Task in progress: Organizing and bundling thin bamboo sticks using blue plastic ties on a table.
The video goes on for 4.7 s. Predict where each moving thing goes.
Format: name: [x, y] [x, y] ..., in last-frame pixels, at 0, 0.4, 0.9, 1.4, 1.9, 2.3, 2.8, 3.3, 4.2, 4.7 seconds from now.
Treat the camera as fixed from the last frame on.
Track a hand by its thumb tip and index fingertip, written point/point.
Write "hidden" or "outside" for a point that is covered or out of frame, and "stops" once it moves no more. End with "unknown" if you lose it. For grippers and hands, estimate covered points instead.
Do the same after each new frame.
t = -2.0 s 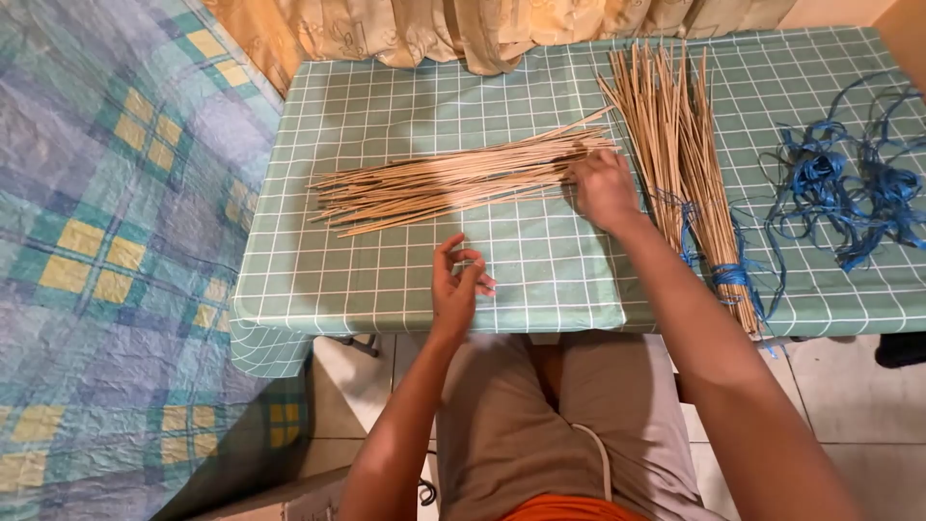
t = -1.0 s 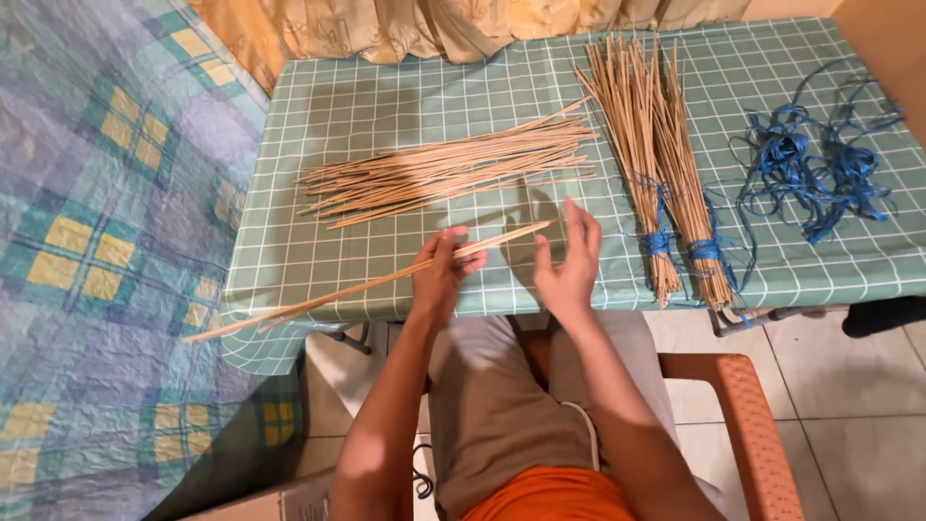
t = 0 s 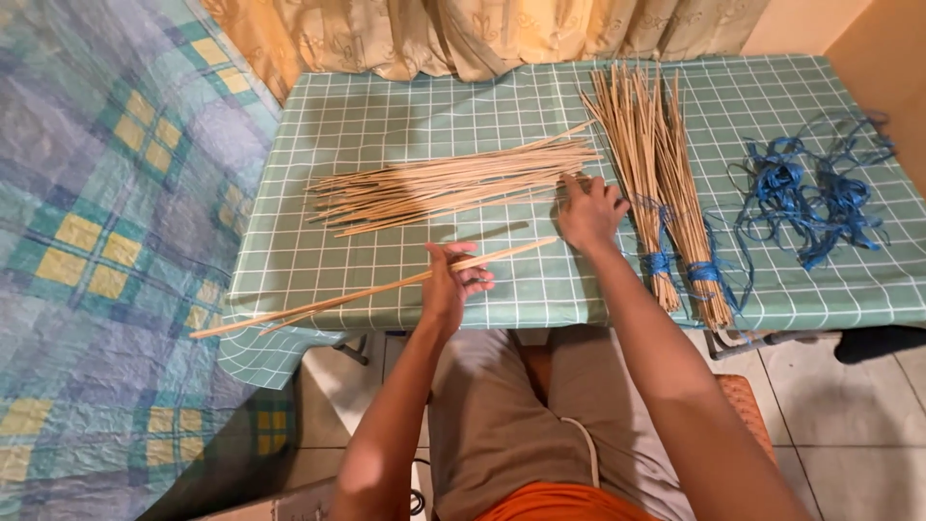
bunch of thin bamboo sticks: [383, 287] [382, 291] [375, 292] [361, 277] [370, 282] [376, 281] [369, 281] [364, 275] [358, 275] [355, 273]
left hand: [425, 243]/[473, 247] [423, 242]/[474, 248] [428, 240]/[475, 246] [474, 252]/[505, 260] [437, 244]/[474, 252] [431, 240]/[466, 255] [432, 240]/[467, 254] [436, 240]/[459, 237] [443, 241]/[459, 231] [450, 246]/[473, 263]
right hand: [569, 203]/[565, 182] [563, 203]/[562, 195] [567, 206]/[561, 204] [543, 273]/[533, 276] [565, 267]/[571, 227] [521, 288]/[534, 242] [523, 285]/[547, 233] [565, 222]/[558, 207] [569, 220]/[564, 225] [528, 259]/[534, 244]

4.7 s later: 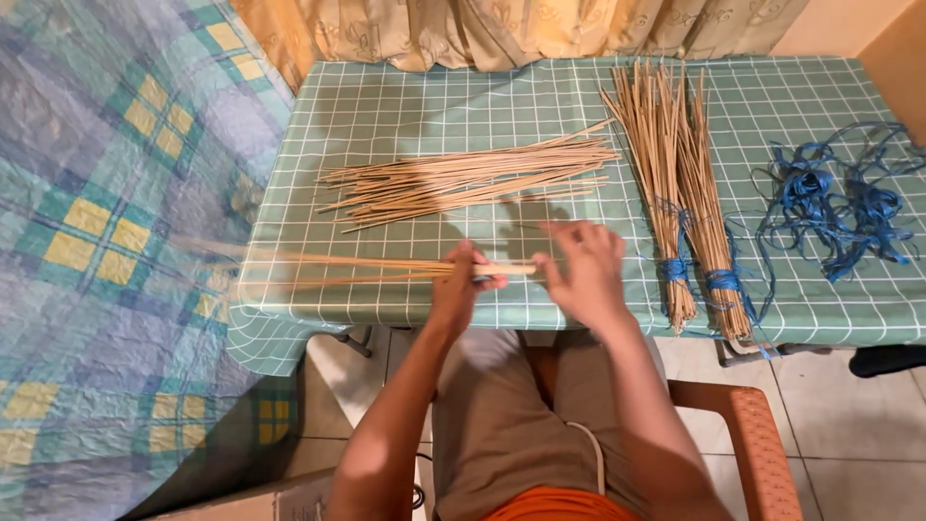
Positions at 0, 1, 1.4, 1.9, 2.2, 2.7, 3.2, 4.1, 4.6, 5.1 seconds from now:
left hand: [462, 244]/[484, 262] [445, 237]/[473, 256] [452, 238]/[478, 240] [482, 250]/[502, 265] [458, 243]/[485, 264] [457, 240]/[483, 263] [466, 241]/[487, 264] [461, 240]/[483, 259] [471, 249]/[494, 249] [452, 248]/[470, 255]
right hand: [542, 261]/[549, 245] [574, 235]/[579, 224] [589, 237]/[586, 235] [554, 273]/[543, 270] [584, 254]/[590, 234] [571, 255]/[592, 231] [571, 239]/[574, 219] [574, 171]/[572, 172] [538, 260]/[532, 266] [575, 251]/[611, 215]

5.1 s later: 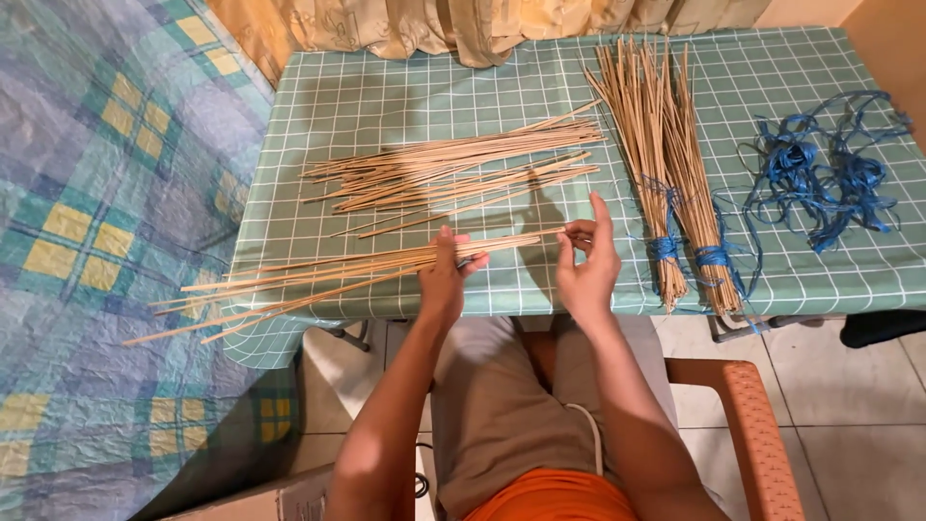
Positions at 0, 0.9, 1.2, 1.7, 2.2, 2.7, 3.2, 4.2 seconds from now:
left hand: [443, 239]/[461, 245] [444, 232]/[458, 240] [458, 237]/[471, 249] [466, 240]/[485, 248] [470, 237]/[489, 243] [470, 237]/[489, 244] [466, 238]/[487, 251] [479, 251]/[492, 232]
right hand: [565, 235]/[599, 197] [556, 244]/[571, 225] [566, 232]/[591, 225] [548, 240]/[547, 227] [553, 243]/[552, 242] [552, 254]/[544, 239] [531, 250]/[538, 222] [536, 256]/[534, 250]

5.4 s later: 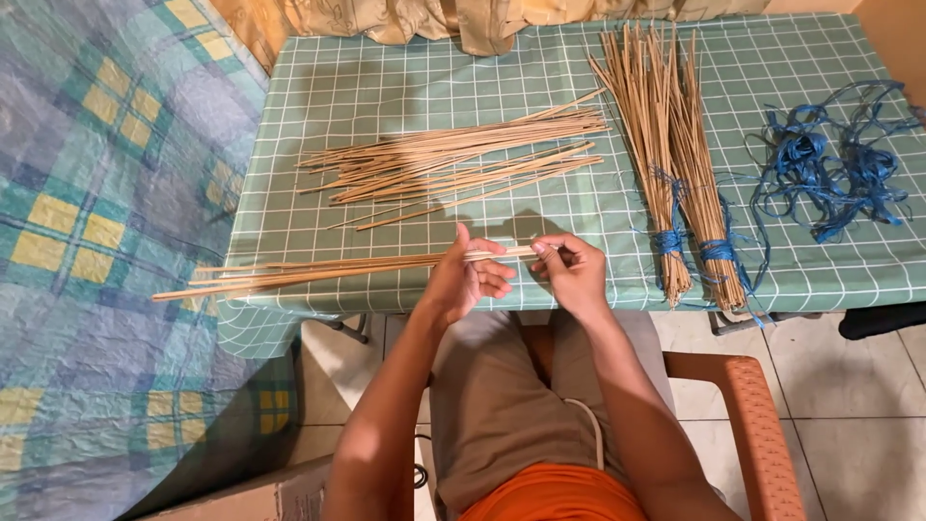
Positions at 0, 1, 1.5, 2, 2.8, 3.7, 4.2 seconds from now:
bunch of thin bamboo sticks: [354, 269] [308, 237] [327, 254] [321, 257] [330, 267] [336, 233] [341, 248]
left hand: [456, 224]/[502, 252] [439, 224]/[478, 257] [440, 222]/[482, 248] [436, 219]/[479, 212] [479, 230]/[511, 209] [498, 239]/[517, 230] [502, 244]/[514, 217]
right hand: [537, 243]/[536, 242] [519, 251]/[516, 252] [543, 192]/[538, 189] [533, 165]/[530, 161] [580, 224]/[567, 229] [571, 237]/[564, 238] [562, 247]/[554, 248]

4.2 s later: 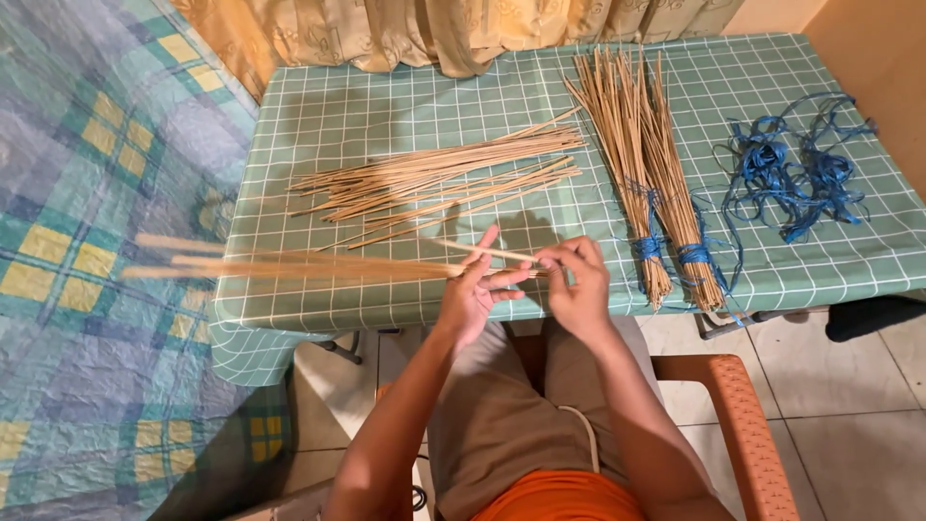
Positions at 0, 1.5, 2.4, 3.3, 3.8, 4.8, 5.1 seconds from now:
bunch of thin bamboo sticks: [333, 266] [351, 273] [345, 262] [342, 273] stops
left hand: [489, 256]/[498, 230] [453, 241]/[486, 255] [457, 249]/[485, 241] [463, 242]/[486, 236] [466, 247]/[489, 254] [429, 236]/[456, 256] [436, 240]/[460, 261]
right hand: [545, 257]/[538, 258] [551, 253]/[549, 232] [527, 192]/[530, 190] [544, 222]/[541, 222] [513, 271]/[497, 264] [511, 294]/[526, 230] [512, 298]/[521, 238]

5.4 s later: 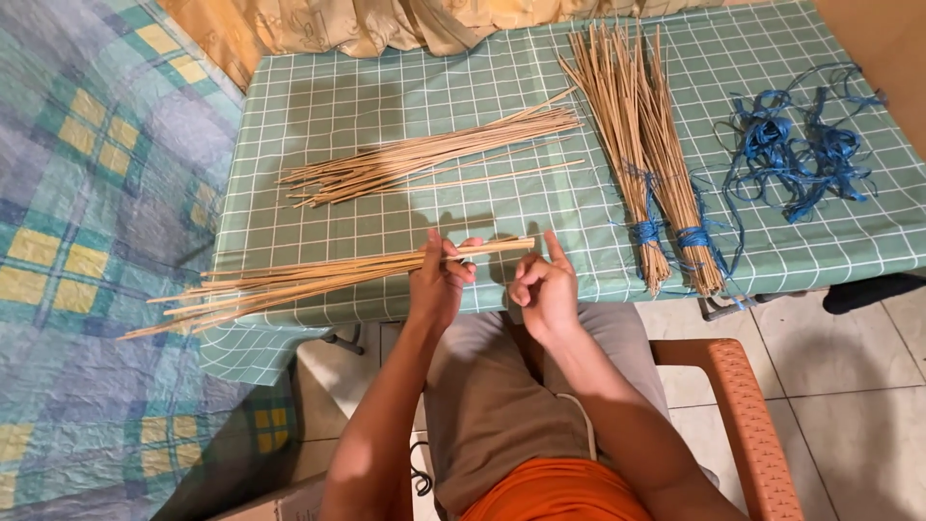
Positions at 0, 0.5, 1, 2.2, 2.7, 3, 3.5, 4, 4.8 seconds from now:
bunch of thin bamboo sticks: [336, 274] [330, 273] [322, 273] [376, 255] [395, 272] [427, 262] [418, 262] [405, 267] [394, 259]
left hand: [430, 233]/[456, 255] [433, 234]/[458, 260] [437, 242]/[462, 278] [414, 232]/[451, 221] [460, 241]/[487, 239] [466, 242]/[486, 244] [461, 231]/[473, 216] [468, 236]/[471, 216] [463, 238]/[466, 240]
right hand: [523, 279]/[550, 229] [520, 274]/[585, 223] [511, 264]/[544, 223] [540, 247]/[537, 239] [561, 228]/[558, 221] [580, 187]/[575, 186] [559, 168]/[553, 164] [626, 164]/[617, 158] [591, 234]/[586, 212]

